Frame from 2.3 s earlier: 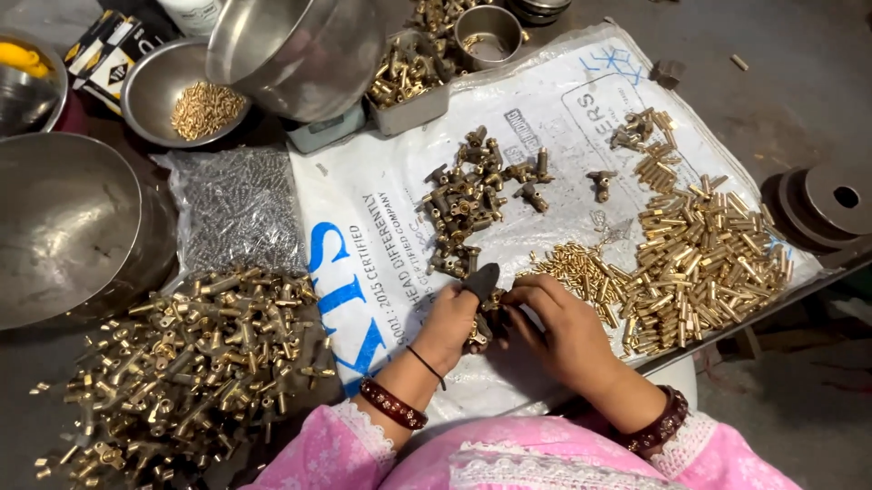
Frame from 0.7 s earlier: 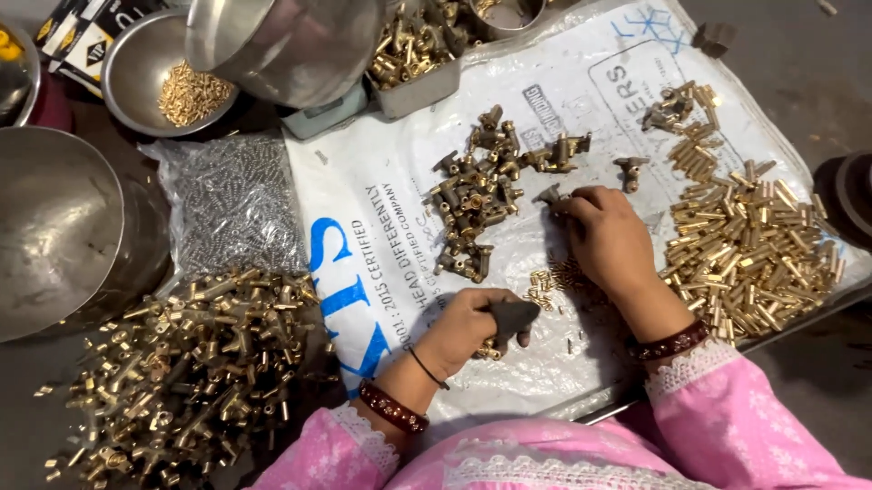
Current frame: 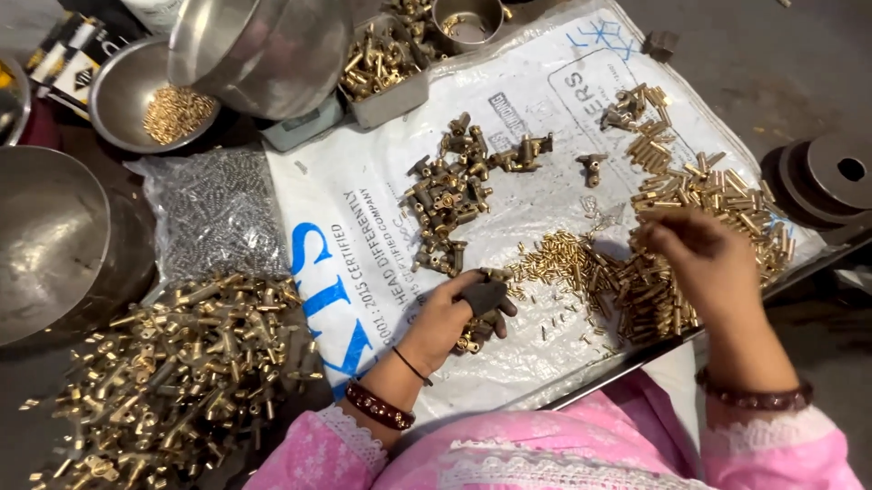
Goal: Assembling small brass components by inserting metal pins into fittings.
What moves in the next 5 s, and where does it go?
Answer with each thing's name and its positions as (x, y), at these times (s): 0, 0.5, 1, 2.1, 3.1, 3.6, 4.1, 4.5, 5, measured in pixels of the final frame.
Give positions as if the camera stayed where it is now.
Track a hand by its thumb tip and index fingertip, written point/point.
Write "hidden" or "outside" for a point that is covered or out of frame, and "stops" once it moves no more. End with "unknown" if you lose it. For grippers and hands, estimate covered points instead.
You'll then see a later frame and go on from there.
handful of brass fittings: (480, 324) (478, 332) (490, 335) (491, 331) (486, 323) (489, 327) (481, 333) (480, 283) (470, 285)
T-shaped brass fitting: (496, 278) (497, 285) (501, 308) (496, 304) (497, 286) (502, 291) (512, 285) hidden hidden
left hand: (493, 290)/(505, 289) (494, 299)/(514, 282) (509, 323)/(516, 306) (498, 325)/(516, 302) (498, 303)/(513, 282) (504, 313)/(516, 297) (502, 298)/(516, 308) (475, 240)/(495, 263) (478, 234)/(492, 267)
right hand: (654, 231)/(648, 214) (637, 285)/(633, 267) (651, 280)/(651, 279) (518, 305)/(517, 292) (523, 276)/(515, 265) (518, 275)/(505, 267) (514, 308)/(504, 268) (560, 244)/(555, 228) (533, 254)/(520, 240)

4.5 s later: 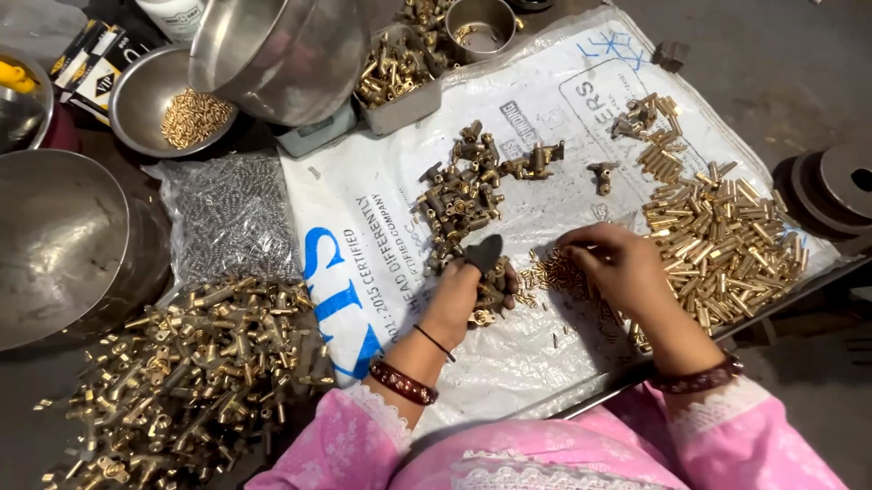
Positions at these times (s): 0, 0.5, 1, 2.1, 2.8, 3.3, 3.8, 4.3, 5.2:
left hand: (486, 249)/(506, 272) (489, 244)/(503, 276) (488, 246)/(505, 272) (485, 263)/(508, 276) (492, 272)/(509, 282) (494, 261)/(510, 282) (333, 286)/(326, 256) (327, 280)/(292, 226) (446, 282)/(437, 249)
right hand: (571, 254)/(566, 238) (544, 264)/(531, 250) (545, 268)/(544, 259) (508, 288)/(511, 275) (513, 294)/(519, 284) (515, 292)/(519, 281) (551, 298)/(555, 285) (553, 299)/(554, 286) (505, 280)/(492, 252)

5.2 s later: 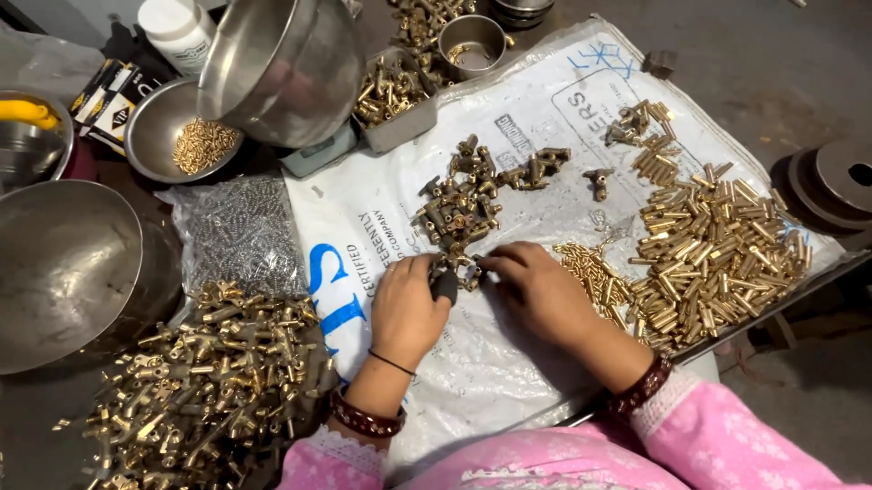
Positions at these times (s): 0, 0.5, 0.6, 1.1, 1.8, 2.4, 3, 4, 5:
clear plastic bag of steel springs: (240, 237) (240, 237) (240, 237) (240, 237) (239, 238) (185, 230) (446, 274) (424, 272) (426, 263)
left hand: (440, 293)/(431, 261) (436, 298)/(447, 262) (434, 289)/(449, 249) (456, 256)/(461, 212) (205, 239)/(194, 241) (134, 199)/(102, 162) (432, 211)/(424, 180) (470, 233)/(462, 185) (467, 228)/(462, 185)
right hand: (497, 289)/(483, 262) (605, 243)/(604, 224) (623, 252)/(623, 235) (596, 272)/(595, 251) (561, 296)/(559, 279) (562, 297)/(561, 282) (546, 272)/(542, 254) (489, 251)/(488, 245) (527, 250)/(522, 237)

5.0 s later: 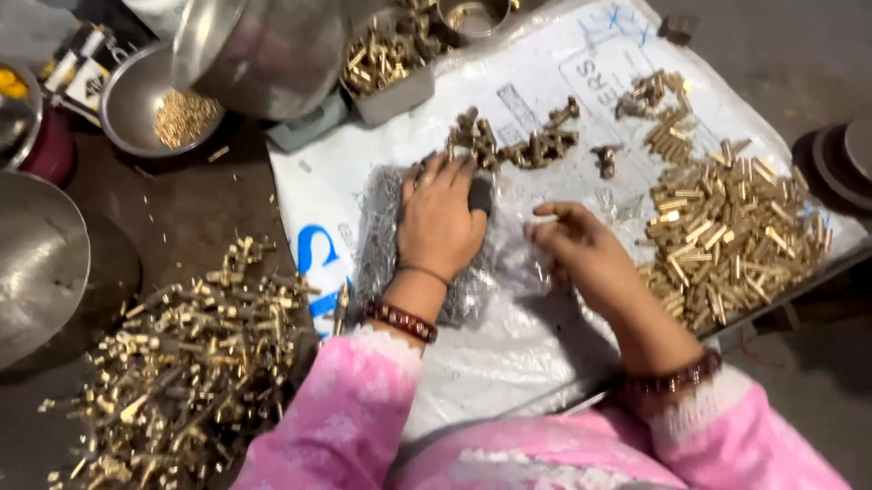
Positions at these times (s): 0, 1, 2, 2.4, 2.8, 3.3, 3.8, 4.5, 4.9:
clear plastic bag of steel springs: (429, 245) (422, 259) (416, 243) (419, 244) (423, 253) (430, 264) (450, 272) (421, 264) (419, 275)
left hand: (473, 208)/(468, 161) (473, 209)/(474, 162) (461, 195)/(457, 160) (466, 196)/(456, 158) (466, 203)/(456, 162) (502, 311)/(503, 271) (436, 241)/(446, 235) (478, 283)/(495, 263) (502, 277)/(505, 260)
right hand: (537, 231)/(531, 218) (544, 201)/(547, 207) (470, 281)/(490, 305) (535, 304)/(528, 319) (585, 318)/(574, 323) (527, 282)/(520, 274) (557, 276)/(546, 281) (473, 272)/(479, 251) (446, 312)/(448, 197)

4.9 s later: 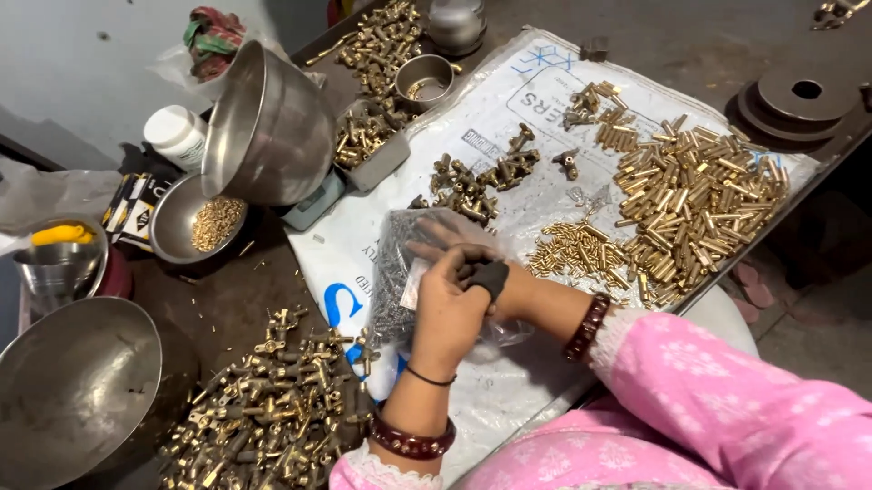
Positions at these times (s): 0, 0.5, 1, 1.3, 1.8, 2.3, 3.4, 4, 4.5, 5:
clear plastic bag of steel springs: (420, 275) (421, 277) (414, 270) (421, 275) (422, 281) (419, 279) (424, 274) (428, 282) (430, 282) (440, 285)
clump of small steel springs: hidden hidden hidden (574, 267) (609, 212) stops
left hand: (496, 273)/(495, 259) (512, 286)/(511, 275) (487, 283)/(488, 264) (510, 284)/(514, 269) (506, 294)/(512, 278) (507, 298)/(506, 287) (487, 312)/(495, 288) (522, 310)/(522, 293) (520, 318)/(524, 297) (515, 324)/(517, 308)
right hand: (456, 311)/(435, 219) (470, 334)/(454, 297) (481, 294)/(464, 268) (576, 290)/(563, 251) (522, 318)/(510, 306) (493, 336)/(473, 292) (520, 341)/(512, 285) (512, 367)/(502, 353) (524, 365)/(493, 342) (562, 361)/(546, 337)

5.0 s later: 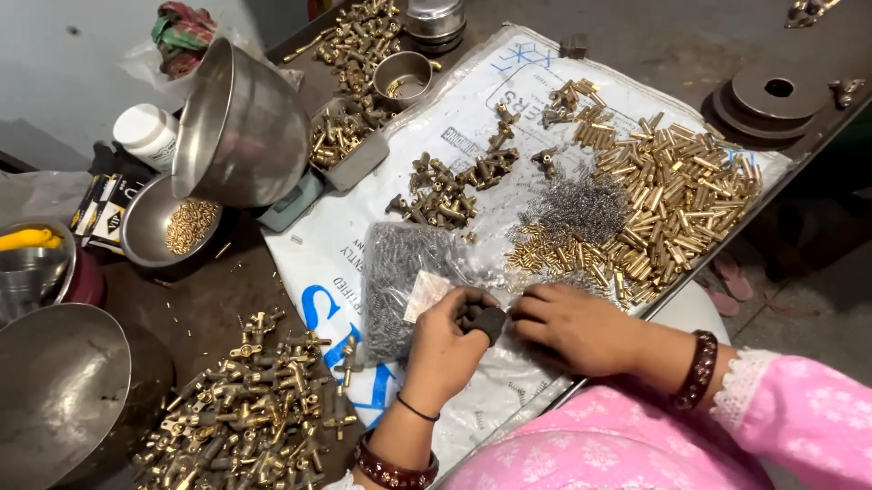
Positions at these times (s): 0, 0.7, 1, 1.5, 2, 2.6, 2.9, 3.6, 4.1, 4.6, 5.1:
clear plastic bag of steel springs: (416, 286) (424, 277) (424, 288) (425, 277) (405, 283) (209, 269) (203, 240) (244, 260) stops
left hand: (490, 323)/(493, 308) (460, 319)/(459, 297) (473, 378)/(463, 378) (416, 327)/(431, 324) (455, 318)/(448, 313) (27, 215)/(61, 203) (48, 190)/(63, 183) (289, 290)/(281, 268) (475, 382)/(483, 357) (481, 296)/(472, 272) (492, 312)/(490, 291)
right hand: (539, 359)/(523, 335) (534, 329)/(522, 294) (526, 295)/(528, 255) (525, 223)/(525, 221) (470, 253)/(460, 253) (547, 284)/(536, 279) (542, 290)/(534, 282) (541, 291)/(535, 277) (544, 287)/(536, 278) (552, 327)/(541, 317) (551, 344)/(537, 338)

